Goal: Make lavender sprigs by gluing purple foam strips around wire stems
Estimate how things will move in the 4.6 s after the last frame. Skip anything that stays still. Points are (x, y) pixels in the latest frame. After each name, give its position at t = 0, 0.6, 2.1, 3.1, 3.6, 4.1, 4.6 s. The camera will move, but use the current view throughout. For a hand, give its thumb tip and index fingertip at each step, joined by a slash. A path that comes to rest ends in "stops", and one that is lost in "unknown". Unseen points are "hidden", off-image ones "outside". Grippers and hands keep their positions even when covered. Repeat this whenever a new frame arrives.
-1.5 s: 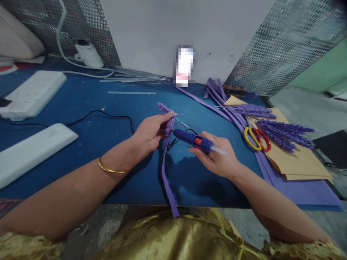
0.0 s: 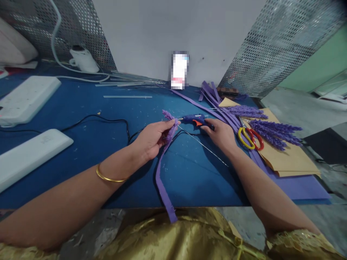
wire-stem lavender sprig with trailing purple foam strip: (173, 129) (188, 136) (197, 123) (195, 124) (194, 125) (193, 125) (194, 120)
left hand: (177, 120)/(178, 122) (196, 137)/(193, 142) (197, 128)/(198, 134) (196, 129)/(195, 132) (197, 129)/(196, 134) (197, 129)/(196, 132) (201, 122)/(197, 124)
right hand: (202, 126)/(204, 120) (191, 134)/(184, 126) (197, 118)/(193, 118) (186, 118)/(197, 117) (184, 120)/(196, 118) (185, 118)/(194, 119) (196, 114)/(188, 109)

